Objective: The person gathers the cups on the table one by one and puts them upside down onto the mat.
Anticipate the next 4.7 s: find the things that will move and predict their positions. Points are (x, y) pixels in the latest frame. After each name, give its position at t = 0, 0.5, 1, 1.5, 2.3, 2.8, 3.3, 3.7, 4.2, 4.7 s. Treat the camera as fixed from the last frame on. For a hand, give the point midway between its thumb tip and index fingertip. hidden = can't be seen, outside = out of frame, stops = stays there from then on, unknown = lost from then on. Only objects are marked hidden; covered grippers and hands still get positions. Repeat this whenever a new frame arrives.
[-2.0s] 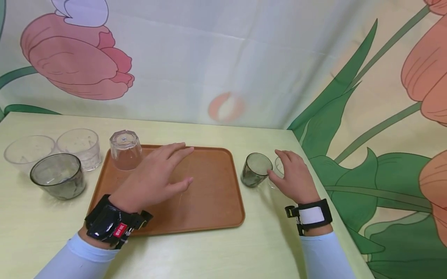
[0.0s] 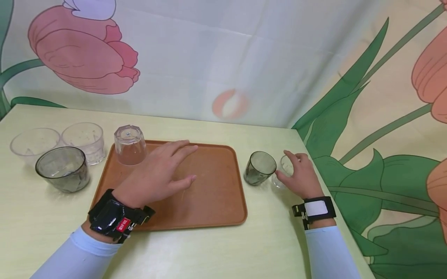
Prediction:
small clear faceted glass: (284, 171) (289, 166) (290, 158) (289, 153) (275, 154) (261, 161) (250, 161) (237, 165) (226, 168) (218, 169)
left hand: (195, 159) (194, 159) (193, 158) (196, 159) (201, 163) (205, 167) stops
right hand: (269, 159) (274, 154) (276, 149) (274, 144) (260, 145) (248, 151) (239, 151) (227, 155) (218, 158) (213, 157)

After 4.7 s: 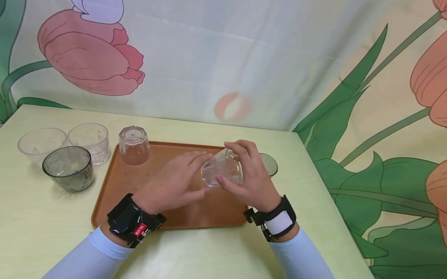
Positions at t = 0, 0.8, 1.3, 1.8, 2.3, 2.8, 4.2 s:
small clear faceted glass: (221, 169) (216, 168) (212, 166) stops

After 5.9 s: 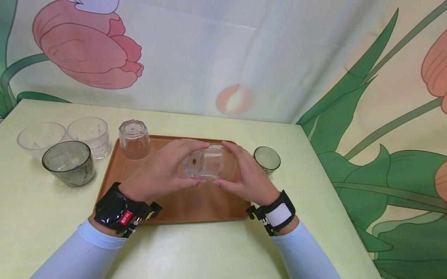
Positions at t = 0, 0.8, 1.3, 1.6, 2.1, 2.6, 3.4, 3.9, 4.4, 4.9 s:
small clear faceted glass: (208, 163) (208, 163) (207, 160) (207, 159) (206, 159) (206, 160) (206, 160) (203, 158) (195, 152) (186, 145)
left hand: (203, 161) (206, 161) (203, 160) (203, 158) (203, 158) (203, 158) (203, 158) (200, 156) (193, 151) (186, 144)
right hand: (215, 160) (214, 160) (223, 160) (229, 162) (230, 168) (231, 171) stops

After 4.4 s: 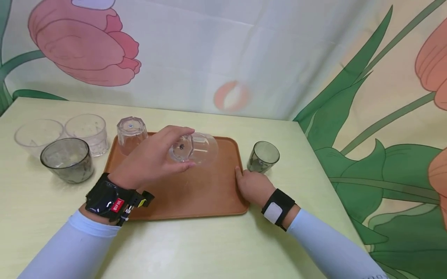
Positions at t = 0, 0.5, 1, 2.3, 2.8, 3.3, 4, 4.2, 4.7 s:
small clear faceted glass: (194, 149) (185, 142) (175, 138) (165, 140) stops
left hand: (192, 148) (184, 140) (177, 134) (172, 134) stops

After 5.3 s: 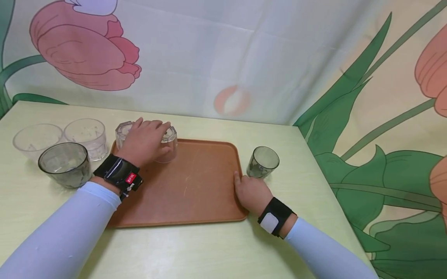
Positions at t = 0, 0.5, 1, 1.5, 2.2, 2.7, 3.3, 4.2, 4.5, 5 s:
left hand: (171, 136) (171, 137) (172, 137) (174, 137) (176, 141) (176, 141) (177, 141) (177, 136) (178, 136) (181, 138)
right hand: (231, 174) (231, 174) (231, 175) (231, 174) (225, 170) (217, 157) (208, 143) (211, 139) stops

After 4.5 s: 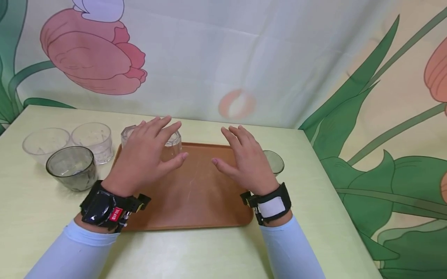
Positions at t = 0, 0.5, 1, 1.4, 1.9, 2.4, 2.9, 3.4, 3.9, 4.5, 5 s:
left hand: (183, 140) (185, 142) (187, 144) (188, 146) (190, 148) (194, 151) stops
right hand: (214, 144) (216, 144) (221, 144) (223, 143) (228, 146) (235, 149) (242, 152) (247, 153) stops

